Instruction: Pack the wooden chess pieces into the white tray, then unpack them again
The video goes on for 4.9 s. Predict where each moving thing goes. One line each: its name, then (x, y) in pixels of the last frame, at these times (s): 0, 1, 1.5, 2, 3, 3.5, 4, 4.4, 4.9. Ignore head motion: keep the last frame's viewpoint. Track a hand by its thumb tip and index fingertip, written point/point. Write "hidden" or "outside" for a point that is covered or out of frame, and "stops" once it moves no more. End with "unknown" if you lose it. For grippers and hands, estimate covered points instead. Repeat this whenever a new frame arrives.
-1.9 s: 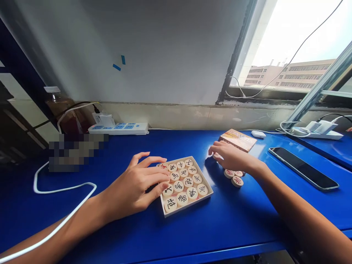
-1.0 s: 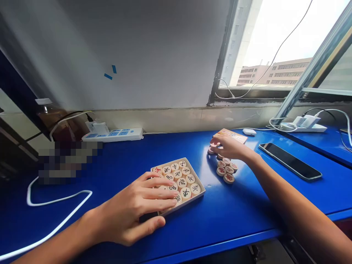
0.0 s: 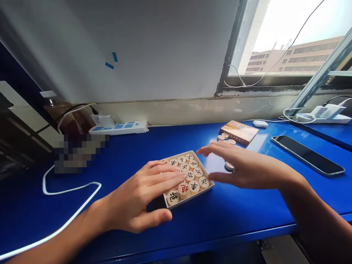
round wooden chess piece: (184, 188) (176, 194) (172, 197) stops
left hand: (171, 214)/(187, 181) (171, 214)/(183, 202) (169, 202)/(180, 193) (182, 185)/(189, 169) (171, 176)/(179, 163) (172, 184)/(182, 160) (173, 190)/(182, 172) (173, 189)/(182, 173) (177, 218)/(193, 183)
right hand: (208, 174)/(199, 153) (226, 147)/(220, 146) (199, 162)/(196, 151) (221, 138)/(224, 141) (215, 140)/(216, 140) (195, 163)/(191, 148) (230, 141)/(243, 149) (223, 140)/(225, 143) (222, 149)/(218, 140)

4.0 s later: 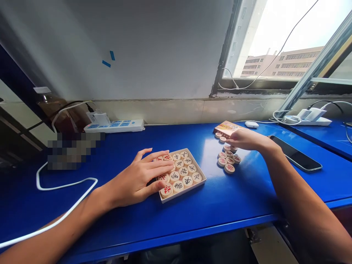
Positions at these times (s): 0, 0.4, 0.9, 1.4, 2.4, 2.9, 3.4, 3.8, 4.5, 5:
round wooden chess piece: hidden hidden hidden (214, 159) (214, 157) (183, 173) (182, 173) hidden hidden hidden
round wooden chess piece: hidden hidden hidden (218, 136) (218, 136) (218, 136) (218, 136) (218, 136) (219, 134) (191, 141)
left hand: (168, 184)/(177, 168) (168, 183)/(177, 169) (171, 209)/(186, 178) (172, 195)/(183, 173) (175, 215)/(189, 182) (172, 184)/(182, 165) (169, 182)/(178, 163) (168, 182)/(177, 163) (174, 176)/(181, 159) (172, 176)/(180, 159)
right hand: (223, 141)/(235, 148) (217, 140)/(219, 143) (215, 147)/(211, 139) (219, 153)/(215, 151) (216, 160)/(212, 158) (190, 177)/(185, 171) (187, 182)/(183, 181) (183, 164)/(182, 163) (217, 136)/(217, 137) (194, 144)/(193, 141)

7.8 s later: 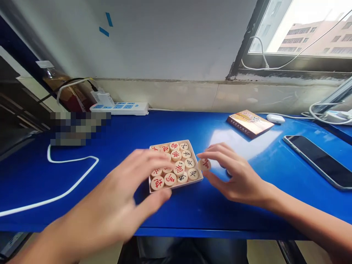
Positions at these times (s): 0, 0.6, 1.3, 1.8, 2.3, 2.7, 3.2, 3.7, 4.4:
round wooden chess piece: (205, 165) (180, 176) stops
round wooden chess piece: hidden (216, 151) (198, 129) (180, 148) hidden hidden hidden hidden hidden
round wooden chess piece: hidden hidden (235, 172) (235, 172) (235, 172) (235, 172) (238, 175) (208, 158) hidden
round wooden chess piece: hidden hidden (224, 160) (224, 160) (230, 159) (217, 146) hidden hidden hidden
right hand: (207, 169)/(200, 159) (193, 186)/(185, 170) (191, 134)/(193, 130) (222, 155)/(220, 150) (227, 160)/(218, 155) (216, 150)/(215, 149) (238, 172)/(238, 163) (207, 163)/(204, 159) (239, 153)/(235, 151)

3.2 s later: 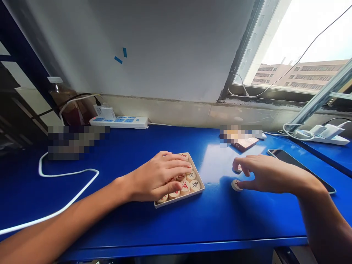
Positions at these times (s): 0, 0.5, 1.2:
round wooden chess piece: (237, 185) (208, 169) hidden
left hand: (184, 184)/(192, 173) (181, 181)/(190, 166) (188, 192)/(198, 177)
right hand: (237, 182)/(235, 173) (208, 173)/(204, 170) (235, 164)/(231, 163)

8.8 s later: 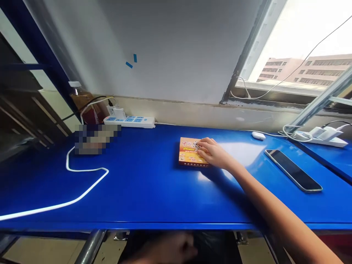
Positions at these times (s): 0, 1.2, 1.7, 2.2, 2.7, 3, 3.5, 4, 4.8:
orange chess box lid: (194, 152) (193, 154) (194, 154) (193, 154) (200, 146) (195, 154) (208, 138) (227, 142) (223, 141)
white square tray: hidden hidden hidden hidden (182, 154) (186, 153) (193, 151) (193, 154) (188, 161)
right hand: (197, 152)/(194, 147) (203, 158)/(196, 145) (200, 173)/(194, 145) (198, 172)/(194, 146) (205, 163)/(203, 137) (201, 172)/(197, 144) (210, 157)/(212, 131) (225, 152)/(230, 140) (228, 151)/(223, 141)

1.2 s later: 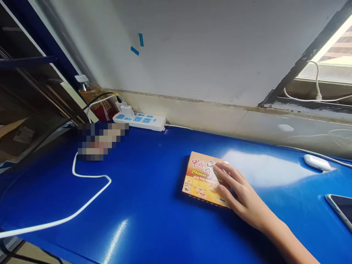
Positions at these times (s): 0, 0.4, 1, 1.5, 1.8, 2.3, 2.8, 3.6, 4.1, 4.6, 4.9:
orange chess box lid: (207, 179) (208, 178) (207, 178) (218, 175) (209, 182) (233, 166) (259, 164) (253, 159) (247, 158) stops
white square tray: hidden hidden hidden (190, 181) (196, 181) (206, 182) (206, 180) (198, 189) stops
right hand: (220, 188)/(212, 167) (211, 208)/(210, 165) (209, 206)/(209, 166) (221, 204)/(225, 162) (213, 211)/(215, 169) (230, 196)/(241, 157) (254, 179)/(265, 160) (258, 176)/(253, 158) (258, 178)/(248, 158) stops

